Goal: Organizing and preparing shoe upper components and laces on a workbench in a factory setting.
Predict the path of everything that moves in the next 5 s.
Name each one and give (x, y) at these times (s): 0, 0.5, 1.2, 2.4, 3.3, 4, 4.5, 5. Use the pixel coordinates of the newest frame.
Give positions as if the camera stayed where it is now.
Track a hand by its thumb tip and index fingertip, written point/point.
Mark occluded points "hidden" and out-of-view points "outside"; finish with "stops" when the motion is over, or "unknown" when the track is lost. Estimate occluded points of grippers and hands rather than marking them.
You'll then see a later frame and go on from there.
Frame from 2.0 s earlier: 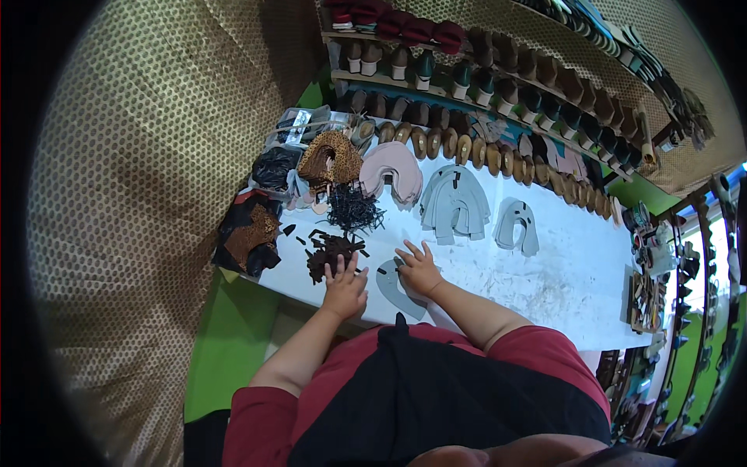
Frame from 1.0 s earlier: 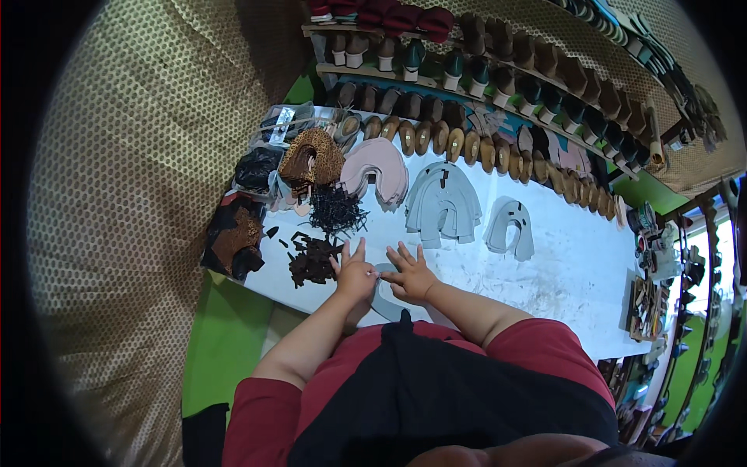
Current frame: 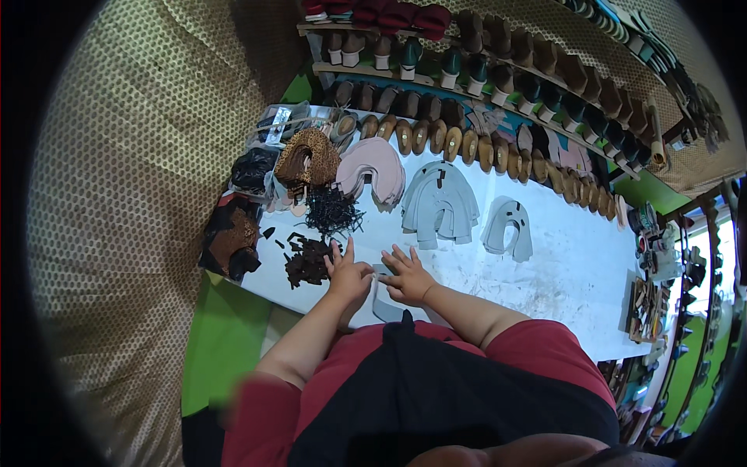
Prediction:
grey U-shaped shoe upper: (377, 284) (379, 284) (377, 283) (358, 286) stops
small dark brown strip: hidden hidden hidden hidden hidden (347, 257) (385, 283) (381, 288)
left hand: (371, 277)/(371, 274) (373, 278)/(373, 274) (370, 276)/(368, 276) (377, 302)/(376, 271) (307, 305)/(288, 268) unknown
right hand: (392, 289)/(382, 279) (395, 285)/(390, 277) (391, 284)/(391, 270) (392, 279)/(394, 259) (345, 262)/(340, 255) (346, 265)/(345, 259) (382, 285)/(385, 287) (385, 295)/(387, 298)

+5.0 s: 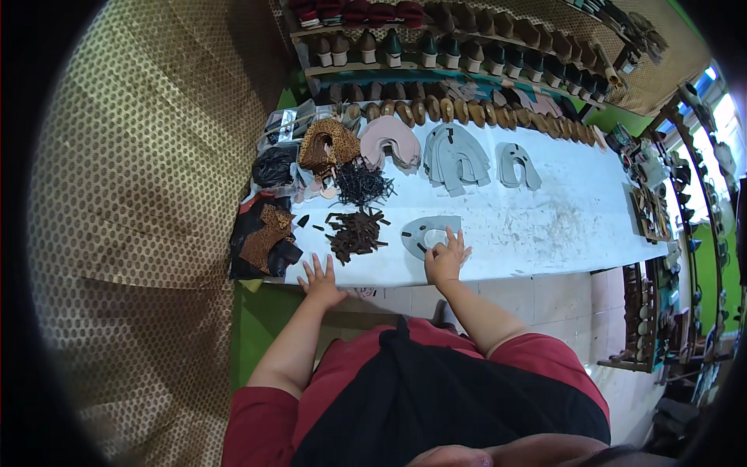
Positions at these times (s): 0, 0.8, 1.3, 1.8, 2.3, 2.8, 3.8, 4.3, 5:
right hand: (430, 252)/(432, 255) (424, 253)/(428, 254) (425, 253)/(430, 254) (424, 255)/(427, 245) (421, 268)/(419, 247) unknown

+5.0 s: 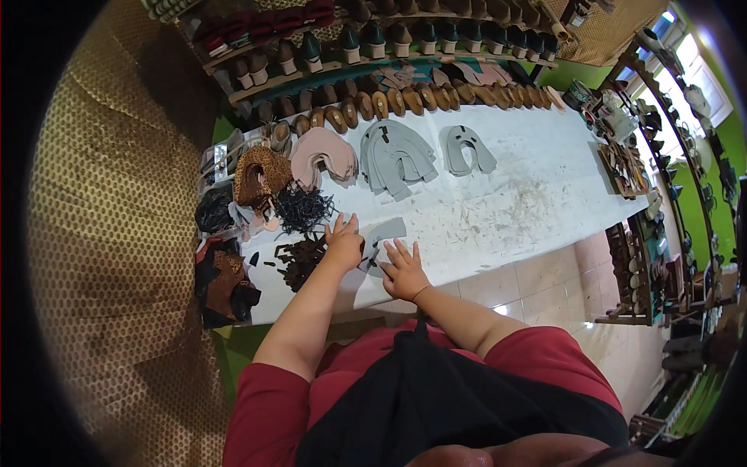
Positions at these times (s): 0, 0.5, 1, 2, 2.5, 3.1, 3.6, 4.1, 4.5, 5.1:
left hand: (357, 249)/(358, 251) (380, 262)/(375, 233) (349, 279)/(333, 246) (319, 316)/(284, 276) (319, 315)/(281, 278) (318, 319)/(277, 281) unknown
right hand: (387, 277)/(383, 264) (384, 276)/(384, 256) (379, 284)/(373, 259) (368, 271)/(370, 237) (373, 279)/(366, 249) (398, 276)/(369, 266) (378, 288)/(353, 259) (385, 280)/(359, 257) (383, 276)/(359, 259) (368, 261)/(344, 239)

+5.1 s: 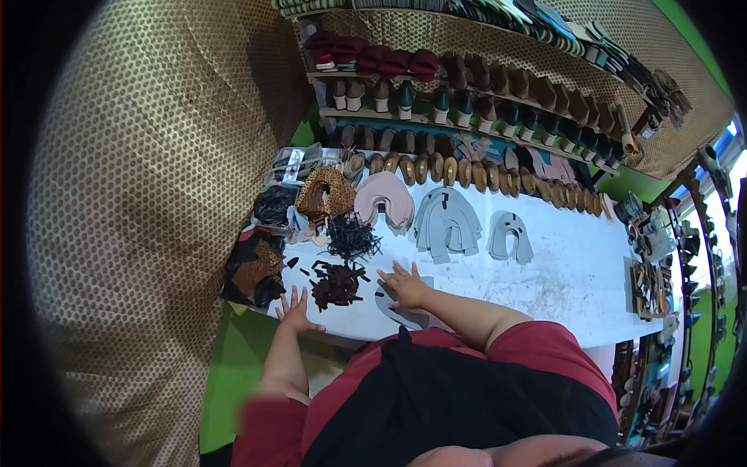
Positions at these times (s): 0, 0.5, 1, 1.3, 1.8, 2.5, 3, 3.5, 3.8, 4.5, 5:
grey U-shaped shoe upper: (385, 294) (420, 279) (508, 225) stops
grey U-shaped shoe upper: (445, 201) (445, 201) (445, 201) (445, 201) (445, 201) (432, 237) (386, 272) (384, 273) (383, 290) (382, 293) (382, 269)
right hand: (391, 304)/(379, 277) (433, 276)/(429, 266) (514, 239)/(511, 229) (510, 215)/(516, 204) (474, 224)/(478, 211) (441, 240)/(440, 233) (398, 258)/(390, 244) (390, 298)/(383, 286) (377, 283)/(371, 276) (371, 292)/(370, 289) (369, 296)/(369, 293)

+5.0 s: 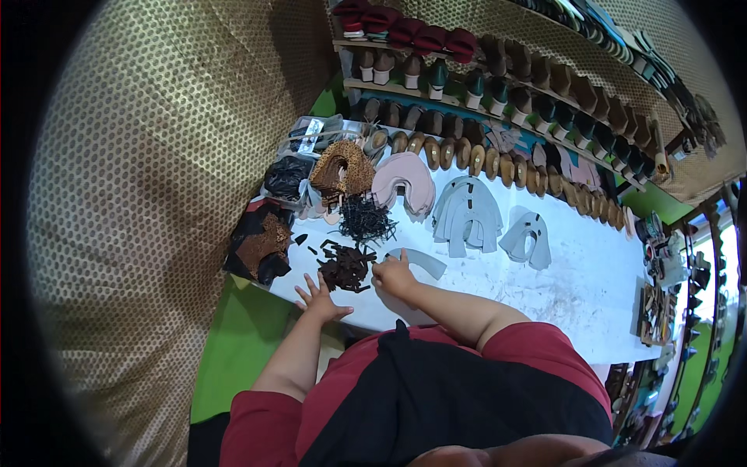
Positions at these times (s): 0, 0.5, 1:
small dark brown strip: hidden (364, 287) (409, 258)
left hand: (354, 314)/(317, 272) (355, 315)/(318, 274) (340, 302)/(310, 274)
right hand: (377, 282)/(378, 279) (368, 291)/(367, 287) (412, 256)/(416, 255)

